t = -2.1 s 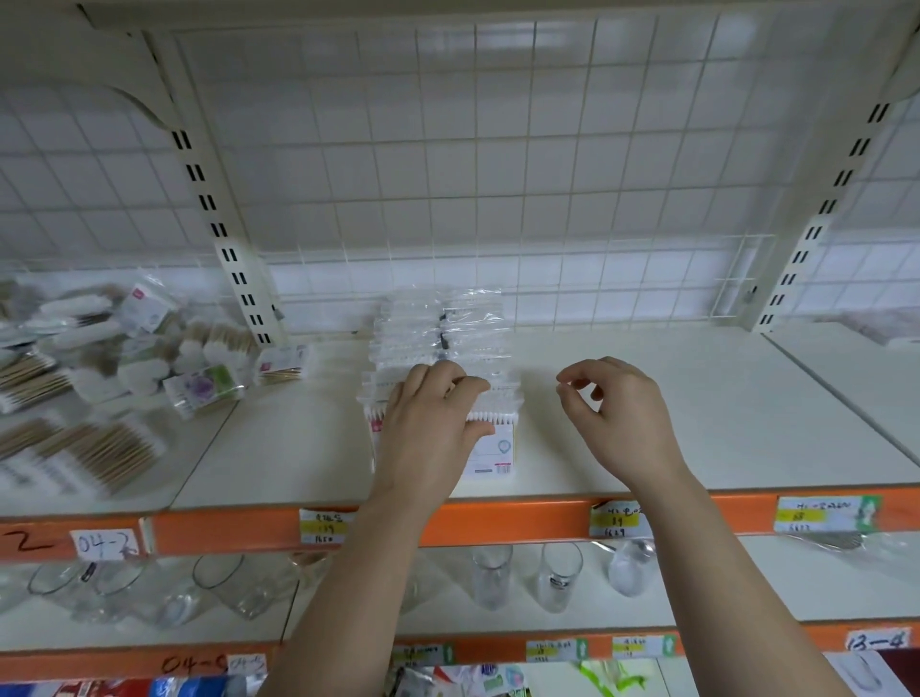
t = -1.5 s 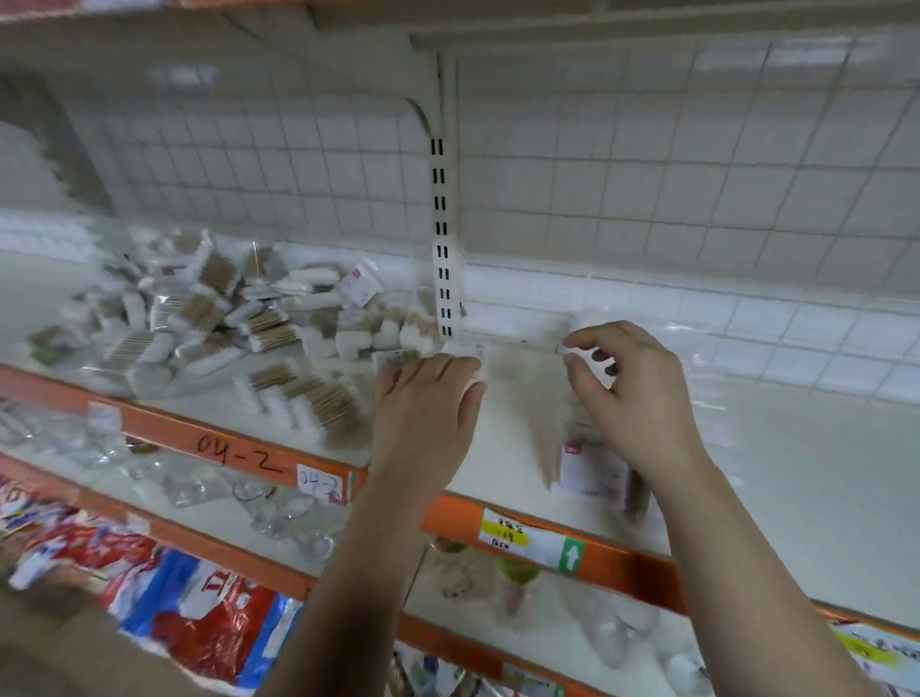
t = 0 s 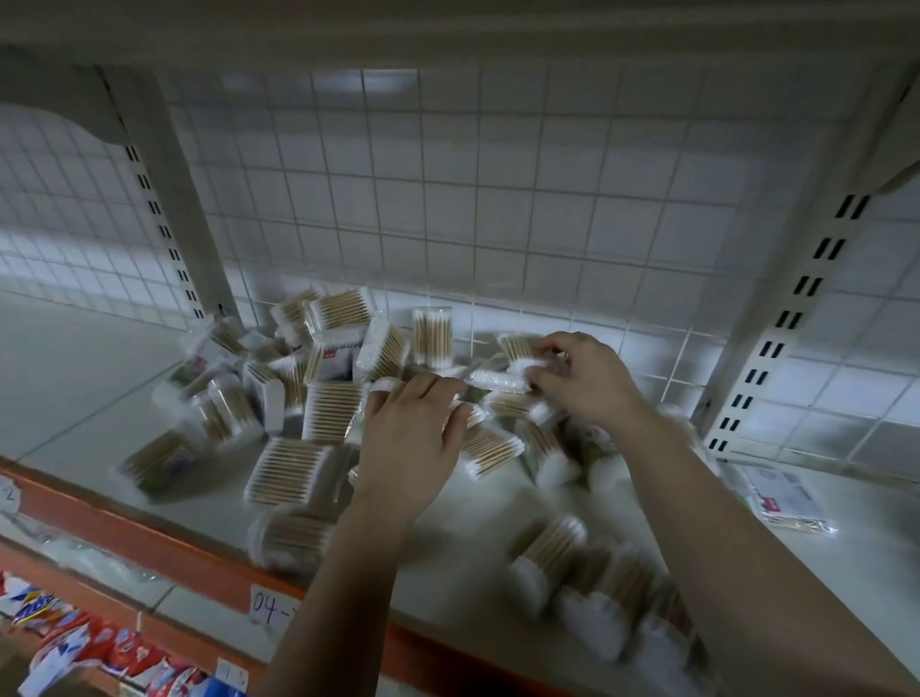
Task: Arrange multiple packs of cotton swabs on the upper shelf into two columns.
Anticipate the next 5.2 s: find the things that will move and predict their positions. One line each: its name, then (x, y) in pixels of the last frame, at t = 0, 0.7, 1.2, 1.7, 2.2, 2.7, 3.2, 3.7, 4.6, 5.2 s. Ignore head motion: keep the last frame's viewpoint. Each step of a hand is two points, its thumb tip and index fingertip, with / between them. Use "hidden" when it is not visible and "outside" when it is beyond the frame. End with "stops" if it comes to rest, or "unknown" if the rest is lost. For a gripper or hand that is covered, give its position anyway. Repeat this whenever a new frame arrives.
flat cotton swab bag with white and pink label: (523, 352) (562, 351) (621, 373) (649, 420) (838, 435) outside outside outside outside hidden
flat cotton swab bag with white and pink label: (497, 379) (497, 379) (510, 382) (526, 370) (698, 402) outside outside outside outside outside
left hand: (463, 402)/(462, 393) (479, 397)/(481, 383) (500, 391)/(500, 379) (515, 344)/(512, 349) (734, 339)/(696, 332) outside outside outside outside outside
right hand: (530, 369)/(533, 344) (543, 370)/(559, 339) (607, 380)/(620, 368) (641, 405)/(660, 403) (837, 413)/(857, 410) outside outside outside outside outside

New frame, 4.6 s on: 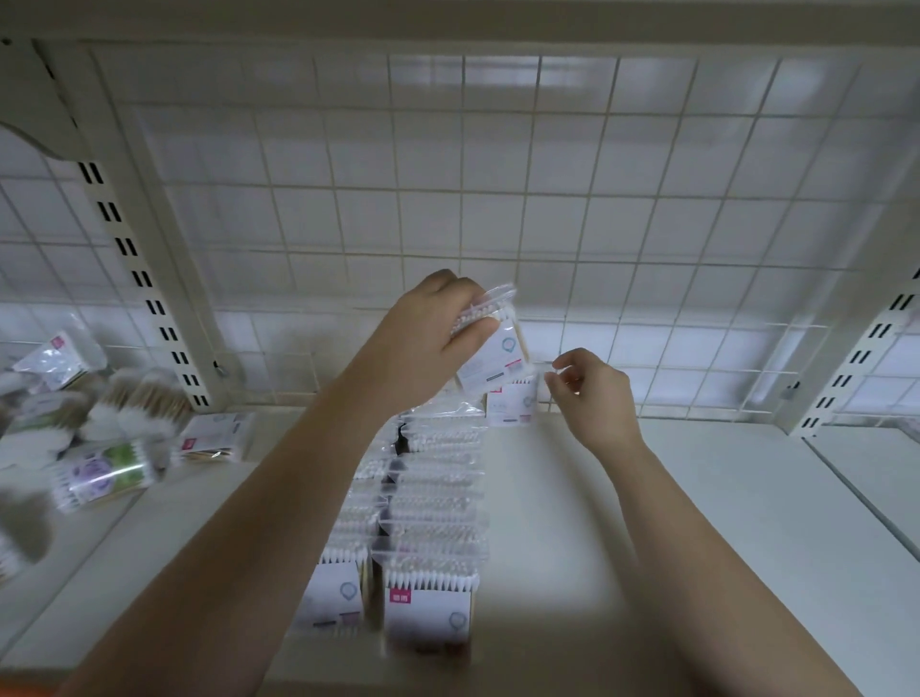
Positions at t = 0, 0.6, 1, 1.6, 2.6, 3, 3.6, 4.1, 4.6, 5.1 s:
flat cotton swab bag with white and pink label: (492, 342) (525, 413) (516, 418) (521, 411) stops
left hand: (491, 315)/(479, 313) (540, 392)/(530, 377) (524, 409)/(525, 382) (525, 375)/(525, 345) outside outside outside outside outside outside
right hand: (550, 374)/(555, 368) (604, 426)/(595, 413) (596, 434)/(590, 415) (597, 429)/(588, 414) outside/(1, 384) outside outside outside outside outside

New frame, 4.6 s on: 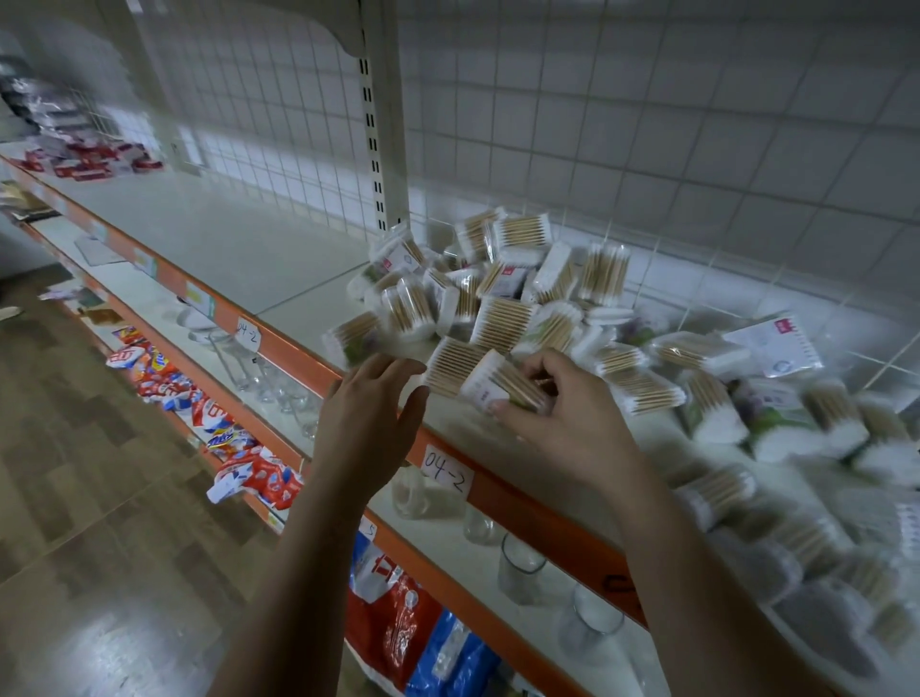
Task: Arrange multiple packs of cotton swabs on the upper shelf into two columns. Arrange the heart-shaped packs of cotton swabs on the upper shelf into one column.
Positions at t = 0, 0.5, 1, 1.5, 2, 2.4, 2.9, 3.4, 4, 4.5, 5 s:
heart-shaped cotton swab box: (503, 388) (681, 375) (715, 399) (832, 420) outside hidden hidden hidden hidden hidden hidden
heart-shaped cotton swab box: (549, 331) (549, 331) (566, 333) (661, 335) outside outside hidden hidden hidden hidden outside
left hand: (423, 391)/(422, 369) (549, 332)/(546, 324) (583, 351)/(554, 313) (692, 367)/(679, 296) outside unknown
right hand: (489, 405)/(516, 389) (662, 386)/(704, 323) (700, 407)/(726, 355) (803, 441)/(816, 365) outside unknown

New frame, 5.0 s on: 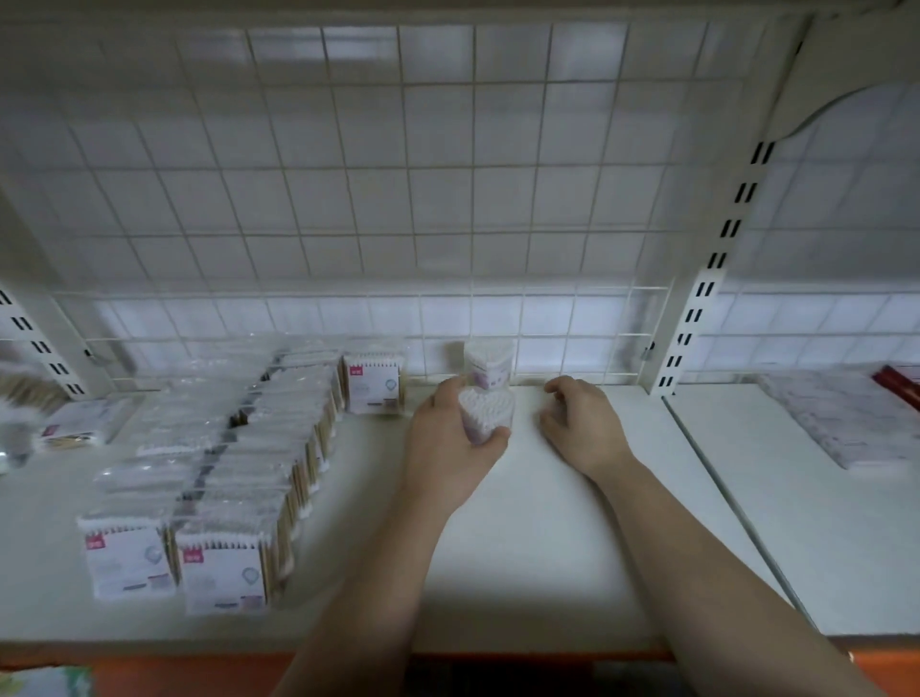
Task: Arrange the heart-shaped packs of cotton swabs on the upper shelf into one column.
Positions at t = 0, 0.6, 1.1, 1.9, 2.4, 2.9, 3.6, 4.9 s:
heart-shaped cotton swab box: (486, 412) (493, 389) (492, 388) hidden hidden hidden hidden hidden
left hand: (507, 431)/(475, 383) (514, 408)/(485, 389) (510, 420)/(476, 392) (234, 371)/(242, 346) outside outside outside outside
right hand: (548, 416)/(549, 393) (548, 414)/(547, 411) (552, 414)/(547, 411) (368, 330)/(347, 314) outside outside outside outside

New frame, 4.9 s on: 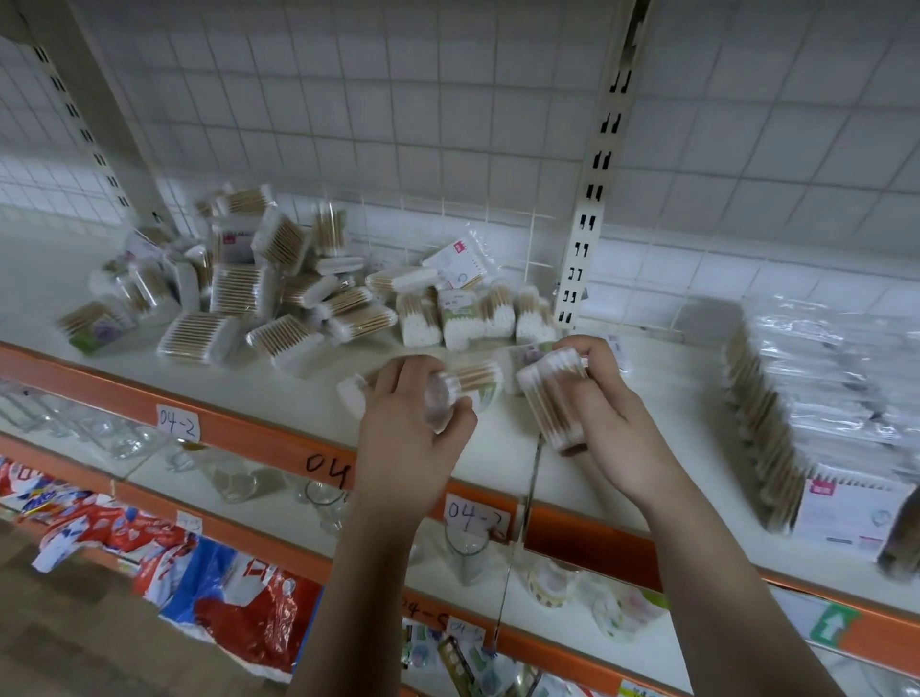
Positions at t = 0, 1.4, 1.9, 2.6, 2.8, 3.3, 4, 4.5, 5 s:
heart-shaped cotton swab box: (558, 398) outside outside outside outside outside stops
heart-shaped cotton swab box: (463, 391) outside outside outside outside outside outside outside outside
left hand: (464, 399)/(446, 371) outside outside outside outside outside outside outside outside
right hand: (562, 368)/(549, 357) outside outside outside outside outside outside outside outside

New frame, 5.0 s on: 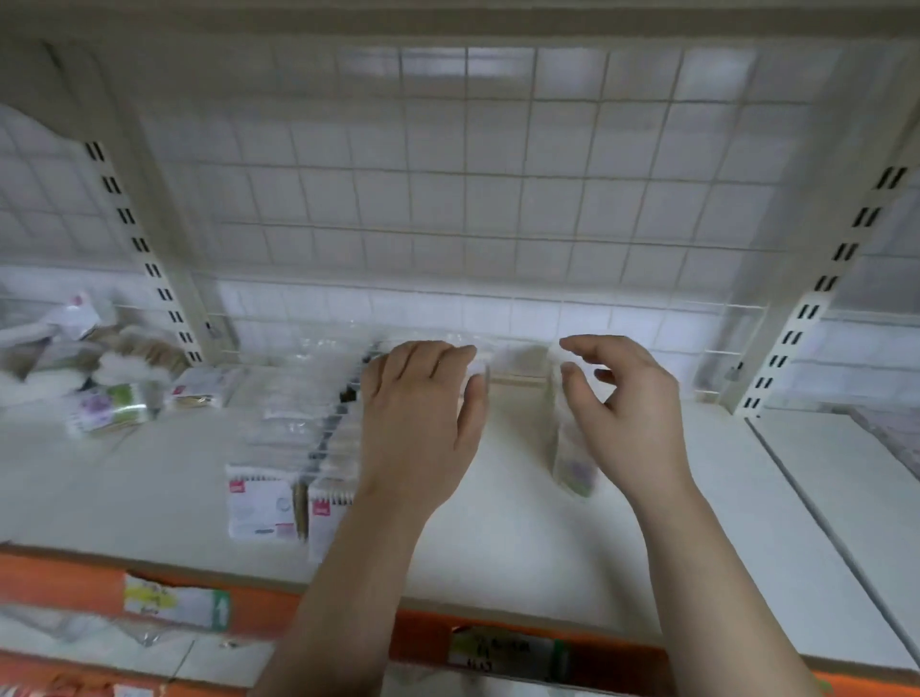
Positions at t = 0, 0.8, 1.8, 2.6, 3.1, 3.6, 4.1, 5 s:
heart-shaped cotton swab box: (103, 408) (103, 408) (84, 415) (45, 386) (113, 339) (405, 344) (571, 447) (592, 493)
heart-shaped cotton swab box: hidden outside outside outside (4, 355) (288, 358) (474, 445) (511, 506)
left hand: (469, 375)/(466, 357) outside outside outside outside (290, 363)/(285, 312) (498, 460)/(473, 404) (545, 528)/(511, 469)
right hand: (572, 365)/(559, 341) (69, 386)/(61, 367) (52, 440)/(73, 390) outside/(36, 339) (41, 312)/(93, 294) (385, 339)/(398, 304) (541, 446)/(570, 413) (566, 494)/(625, 445)

